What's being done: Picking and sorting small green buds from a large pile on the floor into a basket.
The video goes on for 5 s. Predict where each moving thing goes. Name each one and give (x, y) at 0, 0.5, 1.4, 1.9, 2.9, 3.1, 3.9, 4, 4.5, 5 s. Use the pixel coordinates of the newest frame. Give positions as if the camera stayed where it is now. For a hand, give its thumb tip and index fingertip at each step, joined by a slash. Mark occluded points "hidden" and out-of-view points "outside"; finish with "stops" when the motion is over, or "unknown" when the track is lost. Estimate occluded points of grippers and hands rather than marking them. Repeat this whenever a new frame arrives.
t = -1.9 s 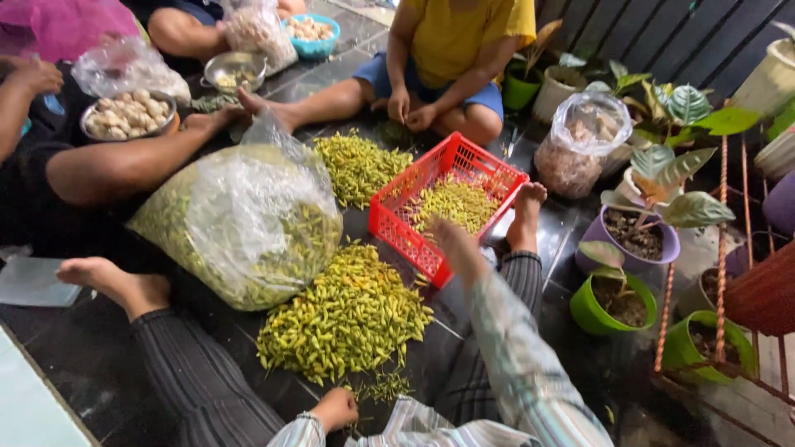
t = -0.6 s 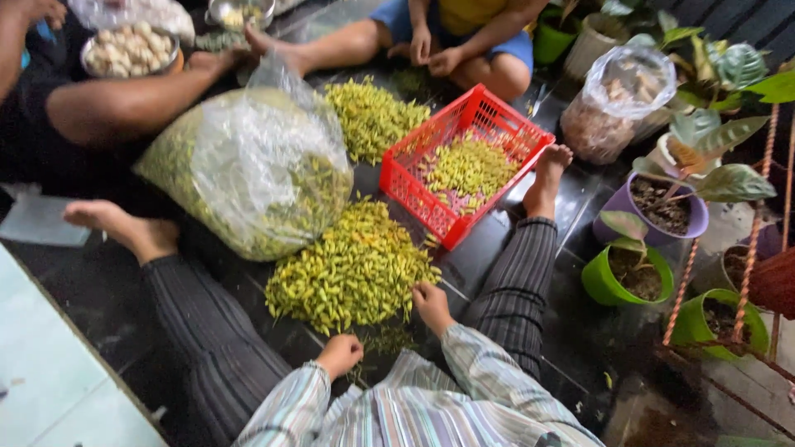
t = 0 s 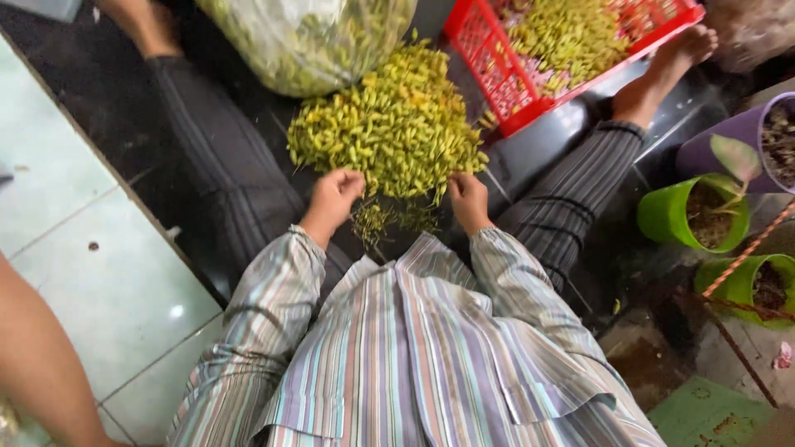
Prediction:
left hand: (364, 183)/(363, 180) (371, 184)/(369, 185) (386, 207)/(389, 205) (388, 207)/(387, 209) (379, 212)/(379, 206) (380, 213)/(379, 215) stops
right hand: (450, 181)/(448, 177) (395, 194)/(388, 191) (399, 211)/(397, 206) (392, 210)/(393, 209) stops

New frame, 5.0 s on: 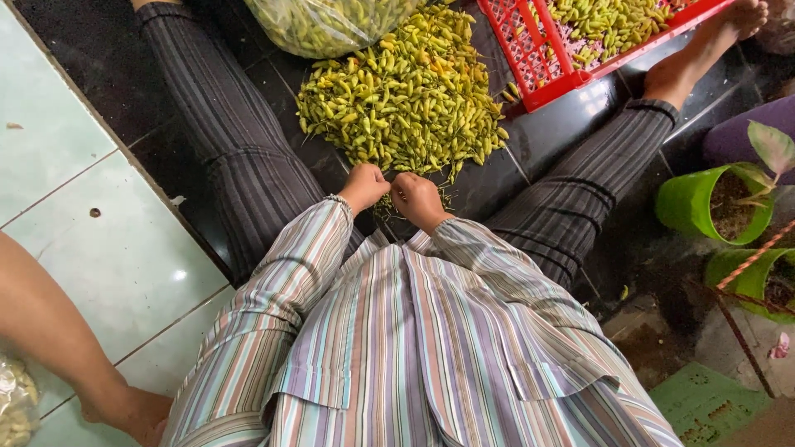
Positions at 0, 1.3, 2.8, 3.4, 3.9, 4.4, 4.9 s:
right hand: (393, 188)/(397, 189) (408, 166)/(413, 168) (400, 183)/(402, 195) (397, 179)/(398, 187) (420, 170)/(420, 168) (403, 171)/(407, 171) (398, 171)/(397, 169)

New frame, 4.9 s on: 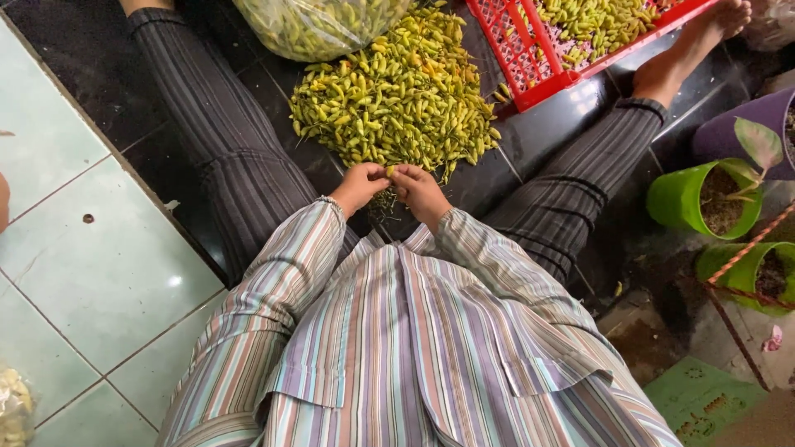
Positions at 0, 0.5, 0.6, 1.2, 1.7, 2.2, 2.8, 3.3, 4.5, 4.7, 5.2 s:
small green chili: hidden hidden hidden (454, 165) (438, 174) (394, 181) hidden hidden hidden hidden hidden
left hand: (390, 182)/(389, 179) (386, 188)/(382, 195) (385, 190)/(380, 197) (379, 190)/(373, 192) (389, 188)/(388, 183) (391, 192)/(392, 190) (380, 190)/(379, 192) (379, 190)/(375, 185) (379, 188)/(378, 192) stops
right hand: (392, 171)/(392, 169) (386, 179)/(392, 185) (389, 177)/(397, 181) (453, 167)/(459, 170) (434, 163)/(435, 163) (393, 174)/(395, 176) (436, 156)/(438, 155) (430, 166)/(433, 161) (416, 177)/(416, 177) (453, 158)/(453, 154) (424, 163)/(427, 162)

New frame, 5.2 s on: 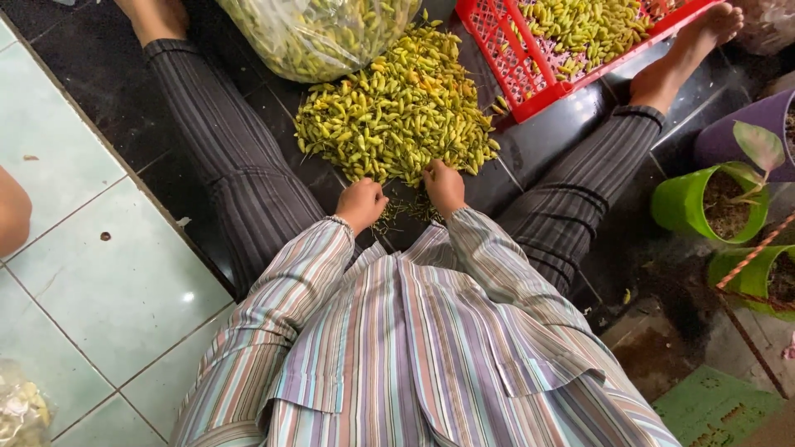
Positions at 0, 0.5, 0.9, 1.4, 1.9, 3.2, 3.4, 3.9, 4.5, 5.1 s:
left hand: (383, 198)/(376, 203) (390, 185)/(392, 186) (382, 184)/(385, 187) (385, 192)/(385, 196) (377, 194)/(377, 199) (379, 195)/(375, 197) (381, 195)/(378, 195) (397, 198)/(397, 200) (388, 199)/(383, 205) (376, 199)/(374, 198)
right hand: (426, 171)/(429, 171) (405, 182)/(406, 181) (393, 189)/(391, 193) (392, 187)/(392, 189) (403, 187)/(406, 185) (466, 170)/(472, 162) (473, 164)/(476, 158) (409, 196)/(406, 196) (396, 204)/(399, 200) (415, 177)/(419, 172)

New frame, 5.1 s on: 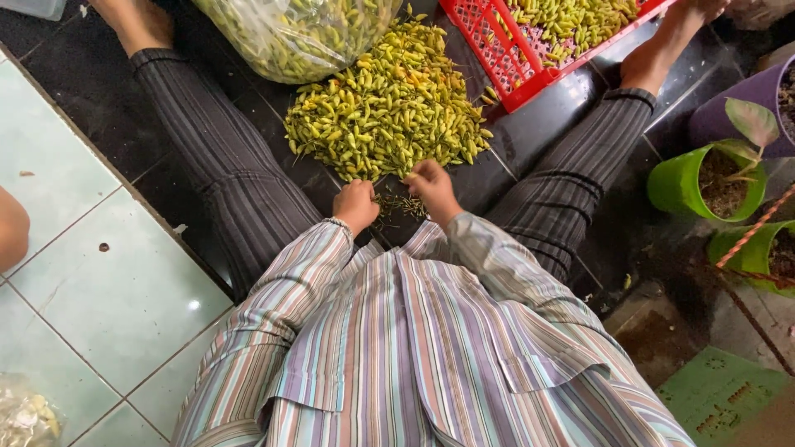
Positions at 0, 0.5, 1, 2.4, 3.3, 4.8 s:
right hand: (409, 178)/(413, 174) (401, 151)/(408, 154) (413, 171)/(420, 172) (409, 183)/(408, 184) (414, 170)/(417, 168) (393, 189)/(398, 191)

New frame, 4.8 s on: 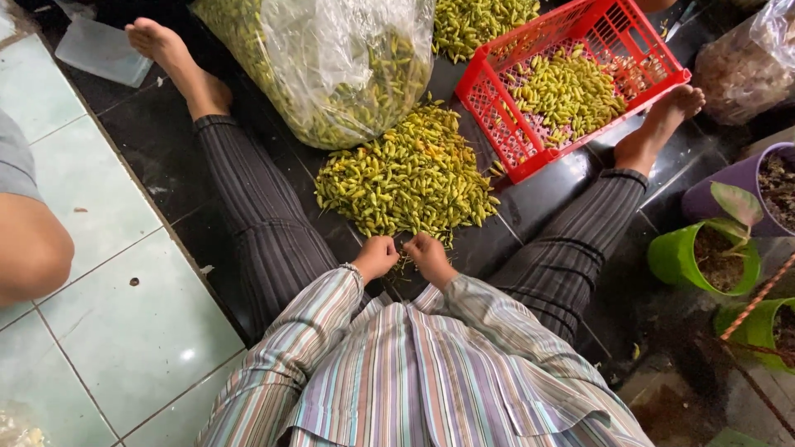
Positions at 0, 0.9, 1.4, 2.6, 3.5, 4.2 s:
small green chili: hidden (435, 234) (411, 242) hidden hidden hidden
left hand: (396, 255)/(392, 257) (394, 255)/(387, 258) (404, 252)/(405, 254) (391, 249)/(383, 240) (395, 247)/(397, 247) (392, 253)/(388, 258)
right hand: (404, 245)/(409, 247) (432, 226)/(432, 232) (409, 241)/(415, 247) (408, 248)/(412, 244) (401, 254)/(404, 251) (402, 250)/(406, 250)

